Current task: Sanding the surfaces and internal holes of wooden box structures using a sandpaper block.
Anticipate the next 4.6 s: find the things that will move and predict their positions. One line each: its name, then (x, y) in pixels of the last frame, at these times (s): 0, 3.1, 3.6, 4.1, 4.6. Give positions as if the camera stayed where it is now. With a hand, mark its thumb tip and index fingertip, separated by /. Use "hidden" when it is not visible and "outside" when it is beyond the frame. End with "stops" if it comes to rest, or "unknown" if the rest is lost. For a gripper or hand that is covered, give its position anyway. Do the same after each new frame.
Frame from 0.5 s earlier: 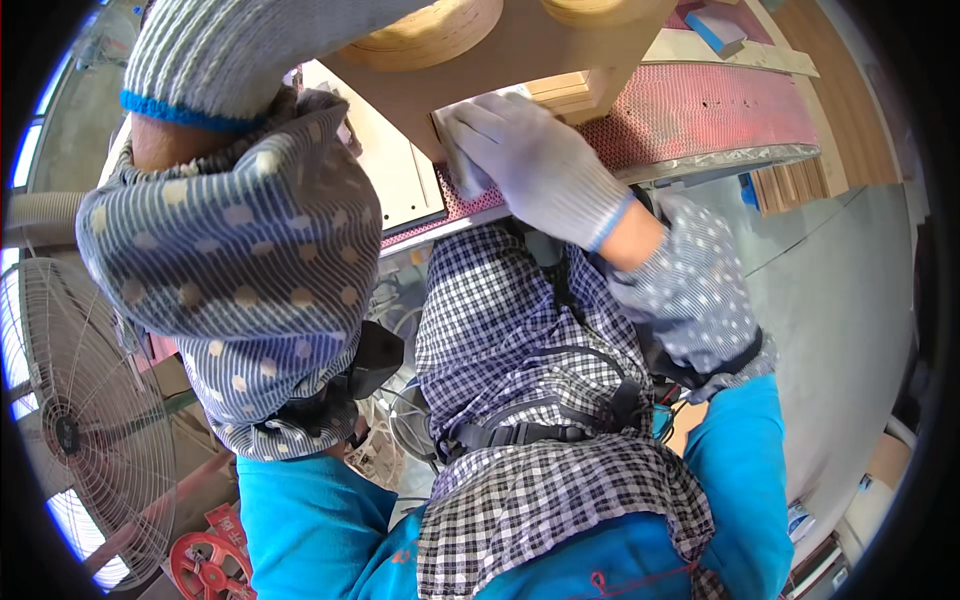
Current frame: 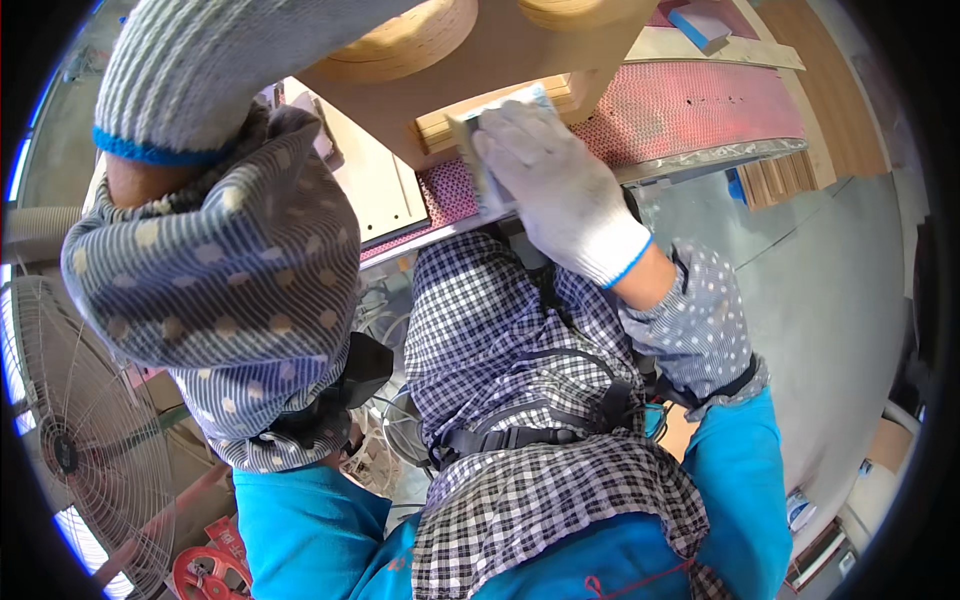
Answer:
stack of wooden panels with round and rectangular cutouts: (487, 48) (523, 28) (508, 26) (488, 31) (506, 59)
sandpaper block: (492, 142) (496, 110) (479, 116) (441, 150) (498, 121)
right hand: (504, 178)/(483, 140) (492, 126)/(494, 104) (496, 158)/(484, 120) (444, 186)/(431, 136) (500, 132)/(500, 116)

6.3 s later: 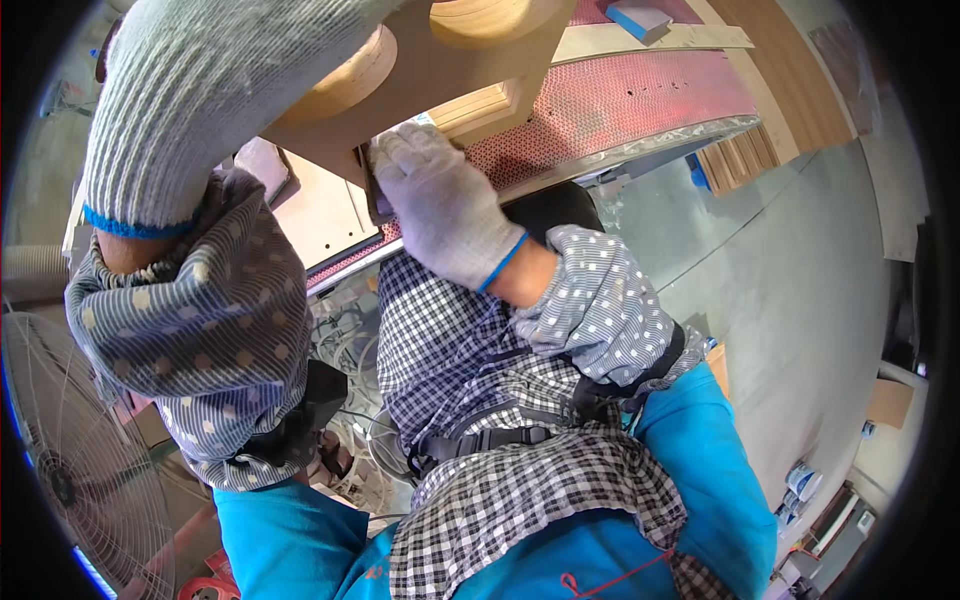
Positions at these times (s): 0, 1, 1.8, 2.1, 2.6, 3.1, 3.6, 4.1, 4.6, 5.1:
stack of wooden panels with round and rectangular cutouts: (420, 69) (425, 61) (427, 57) (410, 55) (410, 58) (425, 38) (450, 43) (438, 45) stops
sandpaper block: (387, 168) (413, 143) (395, 153) (426, 127) (387, 155) (419, 129) (445, 132) (399, 160) (429, 134) (393, 159)
right hand: (408, 174)/(402, 167) (431, 150)/(425, 141) (436, 157)/(429, 147) (438, 137)/(434, 130) (414, 157)/(405, 154) (434, 144)/(437, 128) (466, 149)/(451, 135) (425, 170)/(421, 163) (441, 148)/(438, 142) (415, 172)/(418, 170)

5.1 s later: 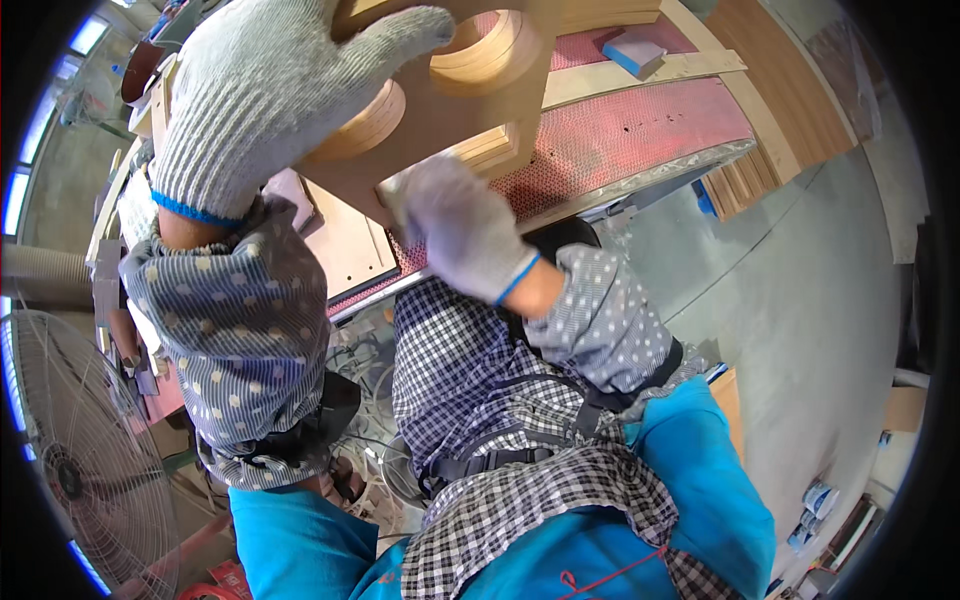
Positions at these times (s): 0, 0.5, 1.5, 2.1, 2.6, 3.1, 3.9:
stack of wooden panels with round and rectangular cutouts: (429, 112) (413, 117) (419, 107) (418, 113) (534, 50) (456, 112) (475, 104)
sandpaper block: (402, 202) (432, 180) (375, 186) (378, 186) (554, 107) (523, 146) (529, 147)
left hand: (472, 30)/(360, 5) (429, 48)/outside (395, 40)/(322, 27) (472, 41)/outside (446, 19)/outside (370, 138)/(342, 111) (476, 116)/(420, 64)
right hand: (422, 214)/(425, 212) (448, 192)/(444, 190) (379, 209)/(378, 179) (376, 214)/(371, 178) (549, 142)/(543, 105) (528, 180)/(519, 144) (529, 194)/(514, 143)

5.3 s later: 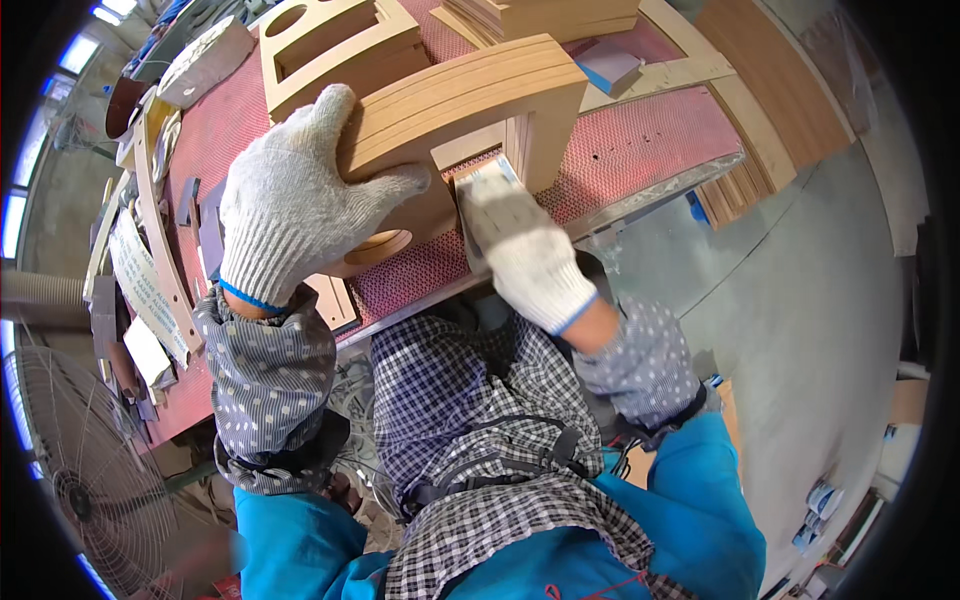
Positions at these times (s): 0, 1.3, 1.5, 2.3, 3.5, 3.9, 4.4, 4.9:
stack of wooden panels with round and rectangular cutouts: (427, 150) (393, 147) (392, 148) (408, 139) (412, 138) (410, 143) stops
sandpaper block: (486, 207) (474, 175) (470, 177) (462, 168) (466, 174) (472, 188) (485, 196) (476, 167)
left hand: (412, 175)/(352, 123) (418, 147)/(352, 88) (412, 149)/(346, 112) (408, 161)/(344, 129) (409, 163)/(350, 121) stops
right hand: (487, 239)/(475, 197) (482, 219)/(457, 175) (481, 217)/(453, 172) (463, 220)/(463, 199) (470, 222)/(467, 192) (477, 232)/(478, 188) (501, 236)/(493, 202) (493, 202)/(485, 170)

